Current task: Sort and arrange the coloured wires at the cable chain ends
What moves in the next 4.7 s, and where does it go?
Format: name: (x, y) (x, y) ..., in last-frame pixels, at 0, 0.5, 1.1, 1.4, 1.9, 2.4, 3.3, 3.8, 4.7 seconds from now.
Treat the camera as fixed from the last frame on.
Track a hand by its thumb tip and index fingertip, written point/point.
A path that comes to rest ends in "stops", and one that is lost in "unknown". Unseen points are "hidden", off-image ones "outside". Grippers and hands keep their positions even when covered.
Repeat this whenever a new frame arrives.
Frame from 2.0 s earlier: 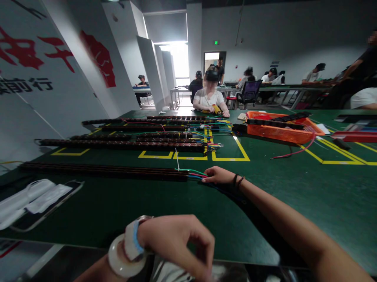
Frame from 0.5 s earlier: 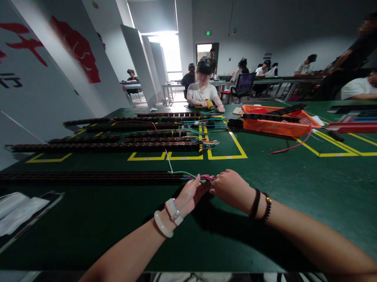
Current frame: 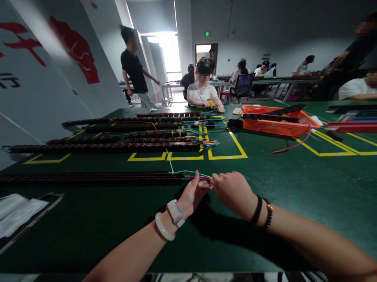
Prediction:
left hand: (200, 172)/(208, 182) (203, 176)/(207, 179) (203, 178)/(208, 180) (203, 178)/(208, 183) (203, 179)/(209, 184) (207, 179)/(217, 192) (219, 189)/(224, 198) (220, 190)/(224, 199) (201, 177)/(206, 179)
right hand: (215, 182)/(216, 183) (215, 171)/(220, 171) (208, 180)/(214, 183) (207, 178)/(215, 181) (208, 188)/(221, 189) (217, 185)/(225, 187) (209, 168)/(208, 169) (200, 178)/(205, 181) (203, 181)/(205, 182)

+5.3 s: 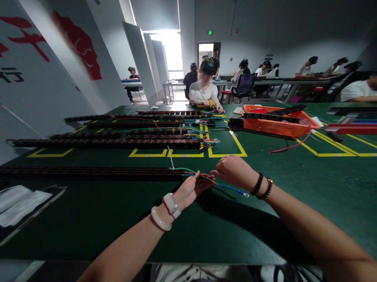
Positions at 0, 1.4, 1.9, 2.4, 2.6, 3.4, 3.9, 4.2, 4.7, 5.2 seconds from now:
left hand: (202, 172)/(207, 176) (201, 173)/(207, 176) (202, 174)/(209, 176) (201, 174)/(208, 178) (202, 174)/(208, 180) (213, 181)/(218, 194) (215, 183)/(219, 197) (216, 183)/(220, 197) (214, 184)/(219, 195) (199, 171)/(205, 175)
right hand: (211, 173)/(221, 175) (205, 175)/(216, 177) (209, 173)/(215, 175) (207, 175)/(218, 175) (208, 188)/(219, 185) (213, 184)/(223, 185) (211, 168)/(215, 168) (201, 173)/(199, 172) (200, 178)/(208, 181) (204, 176)/(206, 178)

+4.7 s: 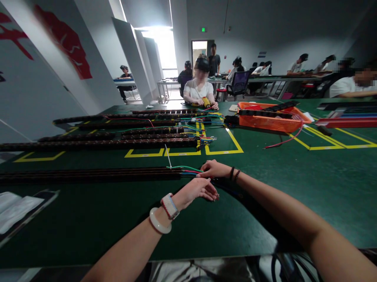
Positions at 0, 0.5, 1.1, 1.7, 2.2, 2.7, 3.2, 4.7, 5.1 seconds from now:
black cable chain with coloured wires and white zip tie: (93, 173) (93, 173) (93, 174) (89, 176) (84, 177) (86, 176) (87, 175) (88, 175) (84, 177)
left hand: (212, 180)/(217, 191) (197, 168)/(203, 172) (198, 170)/(202, 173) (198, 167)/(206, 172) (196, 166)/(205, 173) (200, 170)/(206, 173) (200, 171)/(206, 174) (213, 184)/(214, 203) (131, 176)/(126, 170)
right hand: (197, 175)/(205, 178) (201, 173)/(203, 175) (204, 172)/(204, 171) (210, 190)/(218, 192) (209, 166)/(216, 170) (210, 166)/(220, 170) (207, 175)/(214, 179) (213, 182)/(224, 189) (204, 174)/(210, 170)

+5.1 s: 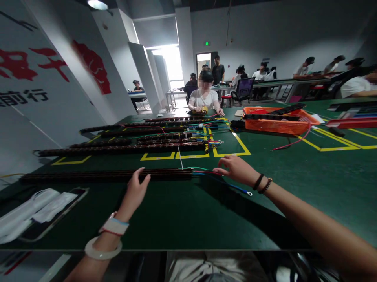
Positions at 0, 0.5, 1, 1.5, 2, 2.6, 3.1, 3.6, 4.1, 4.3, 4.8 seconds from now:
black cable chain with coloured wires and white zip tie: (112, 175) (111, 175) (126, 162) (123, 153) (126, 148) (126, 148) (126, 144) stops
black cable chain with loose green wire: (133, 140) (133, 140) (133, 140) (133, 140) (133, 140) (137, 134) (139, 130) (141, 122) (132, 126) (115, 110) (108, 132)
left hand: (149, 175)/(144, 170) (128, 174)/(113, 180) (141, 161)/(130, 167) (149, 153)/(136, 157) (149, 149)/(137, 153) (150, 148)/(138, 152) (151, 147)/(141, 150) (144, 123)/(162, 123) (124, 120)/(137, 114) (114, 107)/(128, 106) (112, 130)/(124, 125)
right hand: (214, 172)/(219, 170) (182, 181)/(188, 171) (189, 169)/(193, 158) (192, 155)/(196, 150) (189, 152)/(194, 148) (196, 134)/(199, 131) (192, 115)/(194, 114) (178, 92)/(179, 91) (182, 119)/(184, 120) (184, 130)/(188, 131) (190, 152)/(191, 152)

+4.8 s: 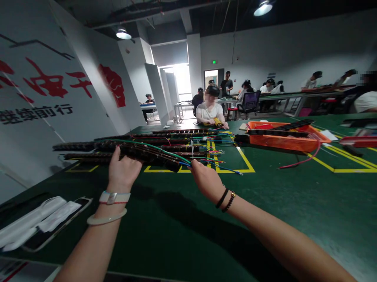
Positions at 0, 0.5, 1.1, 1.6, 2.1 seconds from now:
black cable chain with loose green wire: (115, 146) (124, 181) stops
left hand: (118, 145)/(130, 141) (142, 185)/(148, 184) (219, 230)/(228, 233) (229, 206)/(237, 219) (226, 212)/(234, 221)
right hand: (189, 169)/(191, 168) (199, 190)/(200, 188) (201, 199)/(208, 204) (204, 198)/(210, 203) (204, 204)/(212, 205)

